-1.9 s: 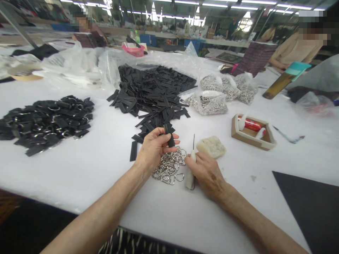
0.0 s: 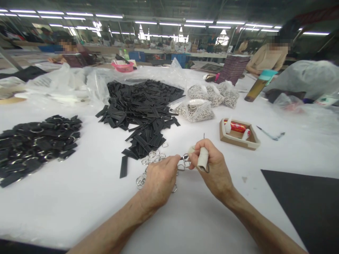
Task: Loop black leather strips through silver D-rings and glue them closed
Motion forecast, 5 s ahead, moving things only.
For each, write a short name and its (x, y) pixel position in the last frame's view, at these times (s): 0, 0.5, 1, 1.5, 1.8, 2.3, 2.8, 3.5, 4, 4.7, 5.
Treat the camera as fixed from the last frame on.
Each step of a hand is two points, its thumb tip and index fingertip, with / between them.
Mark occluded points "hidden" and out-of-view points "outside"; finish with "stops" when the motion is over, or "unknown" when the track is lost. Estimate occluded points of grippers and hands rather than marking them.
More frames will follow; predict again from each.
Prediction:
white-handled awl: (203, 157) (204, 154) (195, 176) (192, 179) (195, 175) (199, 162) (202, 161) (200, 162) (199, 161) (199, 164) (198, 164)
black leather strip: (183, 158) (183, 158) (175, 159) (176, 159) (174, 158) (180, 157) (180, 157) (179, 161) stops
silver D-ring: (186, 157) (186, 156) (175, 158) (176, 160) (175, 163) hidden hidden hidden hidden hidden hidden
left hand: (174, 164)/(179, 166) (177, 163)/(182, 148) (177, 159)/(178, 153) (174, 159)/(174, 155) (178, 158)/(176, 159) (186, 162)/(184, 162) (184, 162)/(184, 162) (184, 164)/(186, 159) (185, 163)/(187, 164) (184, 163)/(184, 165) (185, 164)/(184, 166)
right hand: (192, 154)/(195, 153) (193, 155)/(196, 154) (186, 169)/(182, 166) (185, 170)/(177, 168) (182, 167)/(182, 163) (186, 162)/(192, 156) (185, 160)/(191, 155) (186, 163)/(192, 158) (185, 161)/(190, 158) stops

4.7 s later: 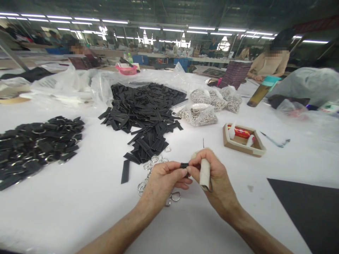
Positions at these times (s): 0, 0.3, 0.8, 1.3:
white-handled awl: (205, 171) (204, 172) (204, 173) (236, 158)
right hand: (191, 167)/(195, 166) (192, 168)/(195, 167) (193, 169)/(195, 167) (222, 152)/(215, 150)

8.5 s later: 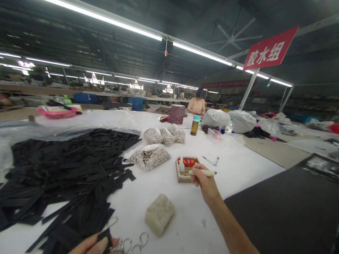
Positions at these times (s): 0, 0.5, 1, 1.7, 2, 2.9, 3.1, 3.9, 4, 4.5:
white-handled awl: (204, 173) (204, 173) (202, 173) (193, 190) (185, 188) (175, 199) (182, 193) (170, 207) (171, 208) (169, 211)
black leather strip: hidden hidden (109, 242) (120, 249) (122, 252) (128, 253) outside outside outside outside
right hand: (194, 168)/(194, 173) (194, 169)/(194, 172) (185, 174)/(188, 169) (176, 195)/(179, 193) (171, 196)/(175, 202) (163, 208)/(168, 214) (168, 201)/(173, 206) (156, 212)/(158, 220) (155, 213)/(158, 221) (153, 217)/(156, 227)

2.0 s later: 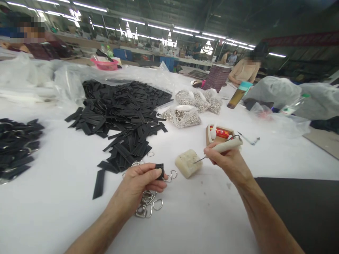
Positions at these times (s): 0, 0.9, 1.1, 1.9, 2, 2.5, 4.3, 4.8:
white-handled awl: (222, 147) (207, 154) (218, 150) (208, 157) (208, 158) (204, 159) (210, 186) (200, 192)
black leather strip: (159, 171) (164, 174) (163, 175) (168, 178) (168, 179) (170, 181) (154, 179) (30, 182)
left hand: (165, 171)/(165, 173) (168, 174)/(169, 178) (168, 174)/(170, 178) (171, 179)/(174, 181) (172, 179)/(175, 181) (173, 181)/(176, 185) (161, 176)/(160, 180) (26, 172)/(31, 173)
right hand: (204, 150)/(207, 156) (194, 156)/(197, 163) (200, 152)/(204, 158) (193, 155)/(192, 163) (192, 156)/(191, 163) (188, 158)/(189, 167) (193, 178)/(189, 169) unknown

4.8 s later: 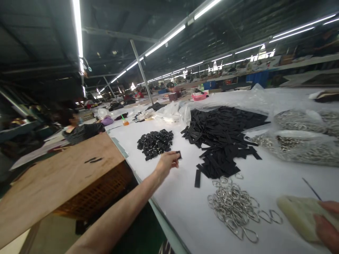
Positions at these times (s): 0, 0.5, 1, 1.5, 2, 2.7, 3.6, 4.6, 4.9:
white-handled awl: outside (317, 241) (297, 237) (295, 231) (266, 221) (311, 229) outside (313, 233) (305, 230)
black leather strip: (198, 178) (198, 178) (202, 171) (215, 175) (234, 166) (244, 188) (266, 209) (257, 197) (256, 196)
silver D-ring: hidden hidden hidden hidden hidden (268, 200) (282, 195) (265, 197) (265, 196)
left hand: (178, 150)/(178, 151) (181, 164)/(181, 163) (201, 176)/(200, 175) (218, 176)/(217, 176) (242, 170)/(244, 168) (251, 188)/(251, 189) (269, 212)/(278, 212) (261, 203)/(254, 194) (263, 204)/(256, 194)

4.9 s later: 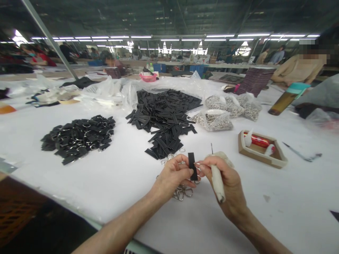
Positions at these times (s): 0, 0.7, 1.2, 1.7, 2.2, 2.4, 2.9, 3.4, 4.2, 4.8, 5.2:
white-handled awl: (217, 181) (212, 155) (213, 150) (207, 155) (195, 171) (204, 167) (209, 164) (203, 164) (203, 161) (189, 175) (190, 178)
black leather strip: (192, 167) (184, 160) (183, 161) (181, 161) (175, 164) (171, 161) (177, 160) (181, 158) (181, 157) (175, 159) (176, 160)
silver D-ring: (197, 166) (189, 146) (192, 148) (187, 154) (178, 163) (182, 158) (185, 156) (182, 156) (181, 157) (176, 153) (176, 158)
left hand: (196, 172)/(192, 166) (189, 160)/(189, 161) (185, 161)/(188, 161) (182, 159)/(184, 161) (182, 167)/(180, 164) (179, 162)/(177, 165) (178, 155)/(182, 161) (183, 161)/(185, 159) (180, 162)/(185, 161) (176, 160)/(174, 152) (176, 163)/(175, 156)
right hand: (202, 166)/(201, 168) (194, 146)/(194, 146) (197, 146)/(199, 144) (192, 151)/(194, 148) (182, 161)/(181, 162) (186, 157)/(186, 157) (190, 154)/(190, 154) (188, 155)/(188, 153) (189, 156)/(191, 157) (184, 169)/(175, 170) (181, 170)/(177, 173)

